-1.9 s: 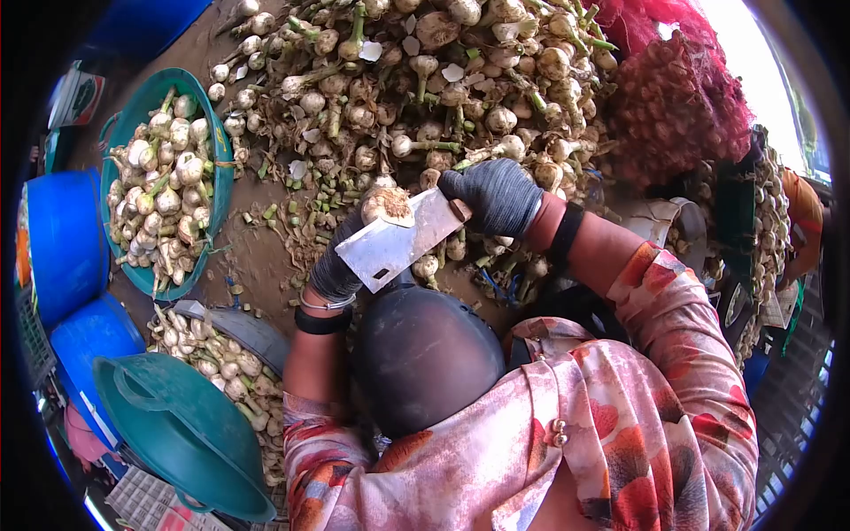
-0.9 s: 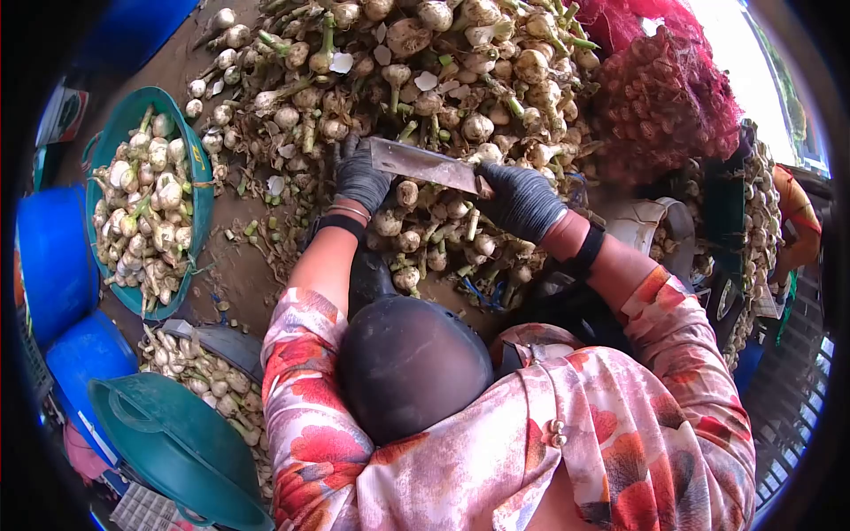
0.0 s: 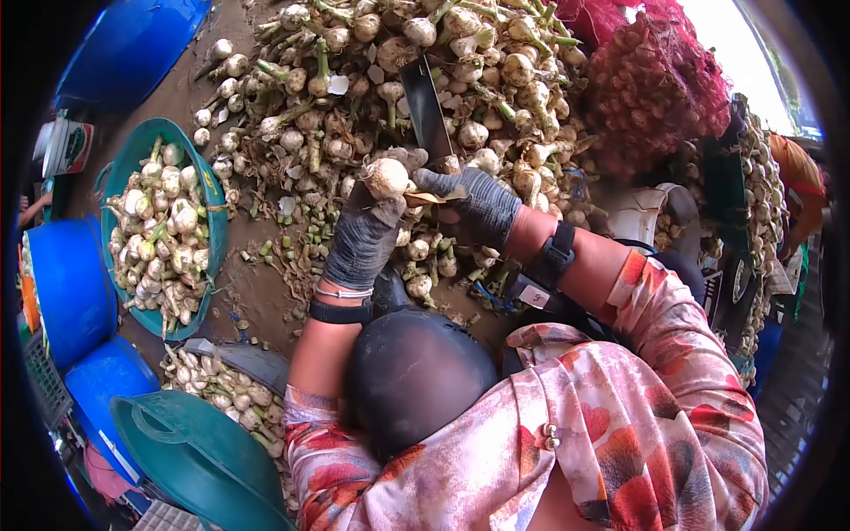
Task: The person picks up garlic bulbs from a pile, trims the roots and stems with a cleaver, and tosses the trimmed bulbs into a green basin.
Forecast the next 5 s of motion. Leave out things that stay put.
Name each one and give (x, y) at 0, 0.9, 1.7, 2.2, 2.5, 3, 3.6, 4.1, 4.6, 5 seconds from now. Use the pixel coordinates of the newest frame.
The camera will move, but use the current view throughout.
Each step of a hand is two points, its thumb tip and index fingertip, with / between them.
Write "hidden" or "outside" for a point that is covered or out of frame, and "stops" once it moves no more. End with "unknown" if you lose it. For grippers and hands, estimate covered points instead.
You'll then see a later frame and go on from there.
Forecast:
steel cleaver: (426, 113) (458, 130) (400, 199) (398, 122) (430, 128) (390, 236) (457, 123) (439, 180) (389, 233) (396, 171)
garlic bulb: (385, 178) (290, 233) hidden hidden hidden hidden hidden hidden hidden hidden
garlic bulb: hidden hidden (387, 174) (402, 196) (393, 186) (390, 194) hidden hidden hidden hidden
garlic bulb: hidden hidden hidden hidden hidden hidden hidden hidden (348, 214) (385, 231)
left hand: (403, 195)/(403, 158) (317, 247)/(317, 207) (387, 204)/(389, 189) (433, 219)/(416, 174) (411, 202)/(389, 158) (407, 232)/(386, 194) (185, 219)/(195, 198) (361, 248)/(355, 222) (362, 243)/(357, 231) (388, 233)/(379, 219)
right hand: (417, 180)/(429, 198) (495, 159)/(498, 146) (458, 219)/(457, 199) (420, 188)/(429, 175) (423, 176)/(432, 201) (463, 231)/(453, 212) (493, 165)/(505, 150) (488, 202)/(489, 187) (448, 247)/(442, 224) (433, 219)/(441, 197)

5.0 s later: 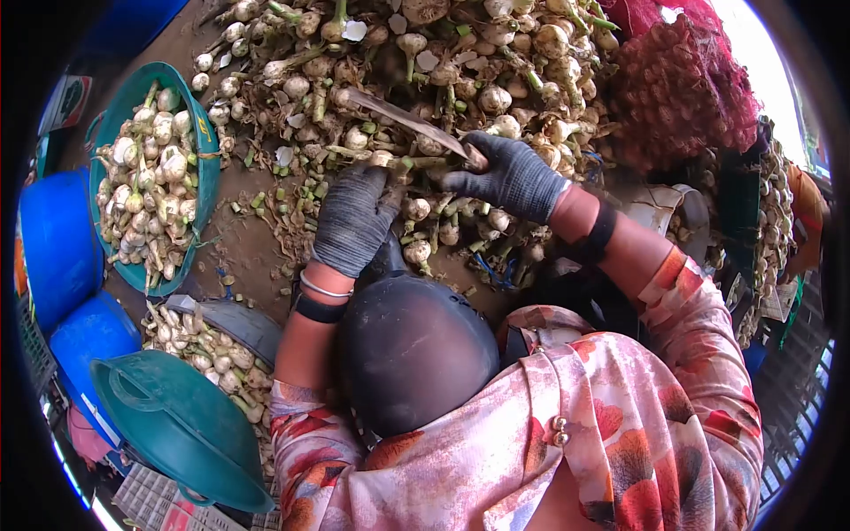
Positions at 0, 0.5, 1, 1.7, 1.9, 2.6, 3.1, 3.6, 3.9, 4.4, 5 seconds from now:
steel cleaver: (412, 125) (409, 106) (399, 193) (412, 93) (385, 151) (445, 123) (404, 163) (381, 89) (453, 82) (390, 198) (454, 107)
garlic bulb: (392, 190) (381, 149) (389, 155) (405, 165) (415, 188) hidden hidden hidden hidden hidden hidden
garlic bulb: (381, 159) hidden hidden hidden hidden (380, 162) (390, 185) (398, 171) (381, 148) (387, 156) (367, 207)
left hand: (395, 192)/(386, 176) (397, 169)/(398, 151) (410, 199)/(402, 165) (400, 173)/(395, 134) (403, 178)/(404, 157) (374, 172)/(369, 143) (394, 183)/(394, 168) (423, 190)/(400, 131) (414, 170)/(382, 112) (395, 211)/(387, 170) (417, 237)/(366, 163)
right hand: (448, 182)/(458, 159) (425, 170)/(436, 157) (478, 204)/(465, 173) (429, 181)/(440, 144) (440, 201)/(441, 157) (484, 167)/(489, 155) (453, 196)/(455, 172) (423, 163)/(432, 141) (446, 142)/(450, 164) (478, 206)/(464, 176) (499, 148)/(502, 128)

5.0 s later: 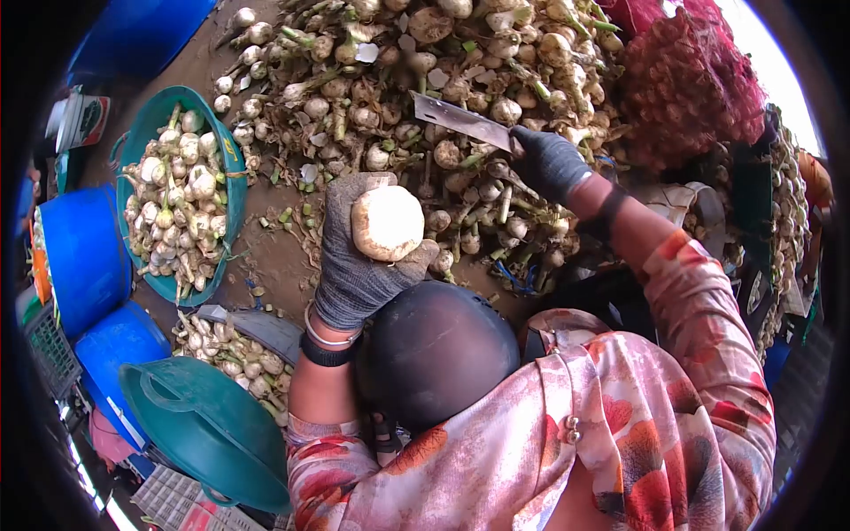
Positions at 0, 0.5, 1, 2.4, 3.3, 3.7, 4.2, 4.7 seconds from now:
steel cleaver: (465, 122) (487, 123) (471, 152) (401, 86) (448, 153) (472, 104) (734, 122) (609, 92)
garlic bulb: hidden hidden hidden (360, 120) (393, 170) (430, 185) (724, 184) hidden
left hand: (432, 247)/(383, 183) (171, 205)/(195, 187) (359, 151)/(360, 145) (328, 108)/(344, 105) (368, 149)/(386, 137) (435, 173)/(438, 159) (424, 185)/(411, 175) (464, 157)/(465, 155)
right hand: (511, 159)/(512, 139) (513, 168)/(524, 149) (515, 186)/(516, 168) (469, 124)/(454, 88) (488, 195)/(488, 169) (478, 174)/(492, 162) (730, 167)/(728, 160) (594, 160)/(591, 150)

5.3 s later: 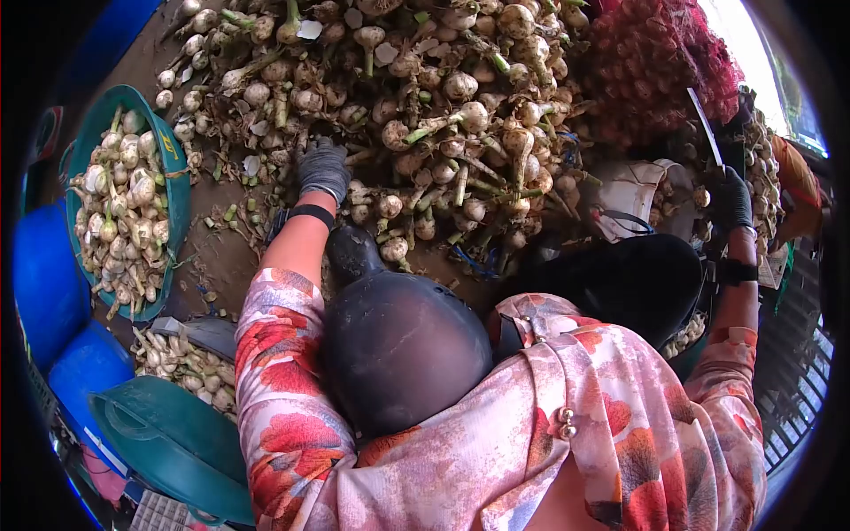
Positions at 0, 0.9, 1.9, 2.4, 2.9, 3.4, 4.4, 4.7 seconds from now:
steel cleaver: (707, 130) (401, 77) (384, 189) (509, 63) (447, 149) (479, 49) (483, 53) (422, 97)
garlic bulb: hidden (407, 161) (381, 141) (109, 235) hidden hidden hidden hidden
garlic bulb: hidden hidden hidden hidden (361, 173) (397, 169) (408, 126) (382, 141)
left hand: (348, 170)/(340, 150) (430, 177)/(416, 140) (396, 181)/(380, 133) (99, 257)/(118, 193) (375, 169)/(370, 162) (385, 162)/(416, 150) (393, 152)/(399, 111) (402, 164)/(395, 125)
right hand: (705, 176)/(706, 174) (432, 153)/(448, 116) (464, 179)/(453, 160) (552, 111)/(554, 89) (488, 189)/(492, 166) (451, 126)/(461, 123) (455, 130)/(459, 144) (449, 164)/(455, 142)

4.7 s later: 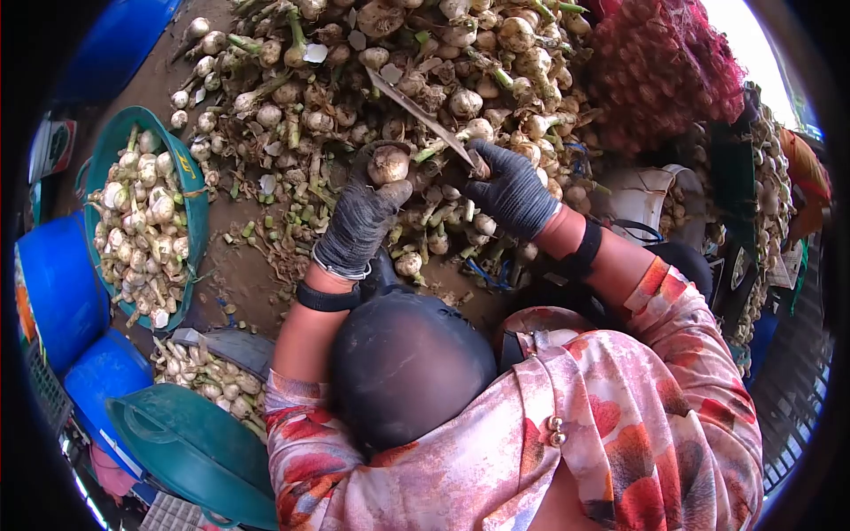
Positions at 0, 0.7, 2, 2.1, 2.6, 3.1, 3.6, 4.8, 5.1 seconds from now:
steel cleaver: (425, 119) (400, 109) (466, 97) (445, 129) (437, 174) (390, 217) (373, 226) (344, 178) (350, 193)
garlic bulb: (388, 165) (431, 171) hidden hidden hidden hidden hidden hidden hidden
garlic bulb: hidden hidden (374, 230) (374, 230) (371, 215) (358, 191) (367, 190) hidden hidden
garlic bulb: hidden hidden hidden hidden hidden hidden hidden (328, 232) (347, 226)
left hand: (407, 186)/(400, 148) (454, 201)/(442, 135) (241, 183)/(242, 165) (362, 222)/(369, 201) (376, 233)/(368, 200) (369, 195)/(364, 182) (389, 212)/(358, 170) (313, 207)/(337, 183) (344, 212)/(340, 183)
right hand: (453, 184)/(458, 162) (425, 194)/(442, 163) (491, 152)/(504, 133) (486, 175)/(495, 151) (481, 212)/(483, 187) (453, 228)/(451, 206) (441, 231)/(438, 211) (414, 218)/(407, 188) (433, 218)/(419, 184)

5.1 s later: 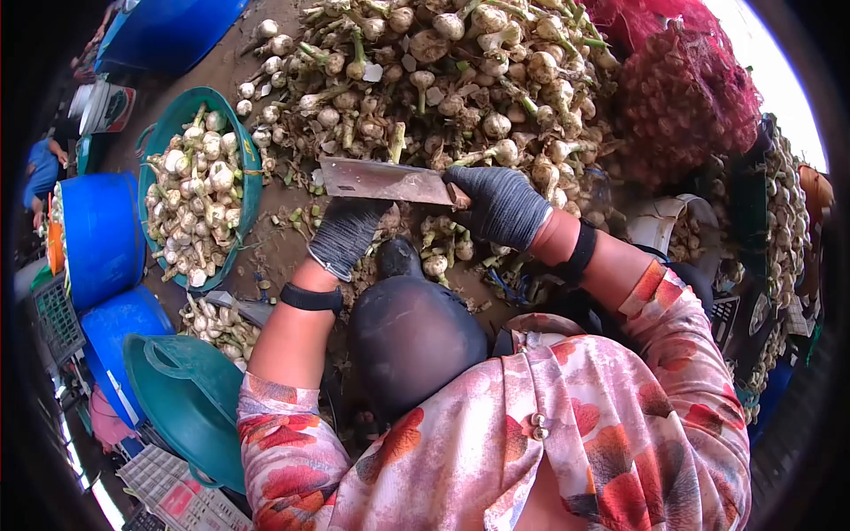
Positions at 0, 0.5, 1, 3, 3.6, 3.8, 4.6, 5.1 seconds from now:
steel cleaver: (390, 182) (481, 135) (466, 189) (527, 105) (518, 160) (517, 165) (540, 137) (547, 131)
left hand: (384, 201)/(383, 177) (200, 184)/(227, 173) (374, 196)/(371, 193) (465, 191)/(457, 150) (467, 204)/(463, 172) (479, 207)/(476, 174) (482, 202)/(488, 165) (460, 187)/(461, 159)
right hand: (453, 210)/(446, 182) (502, 181)/(511, 167) (509, 225)/(507, 194) (579, 173)/(582, 149) (565, 196)/(567, 174) (567, 196)/(571, 180) (576, 183)/(583, 168) (584, 177)/(589, 160)

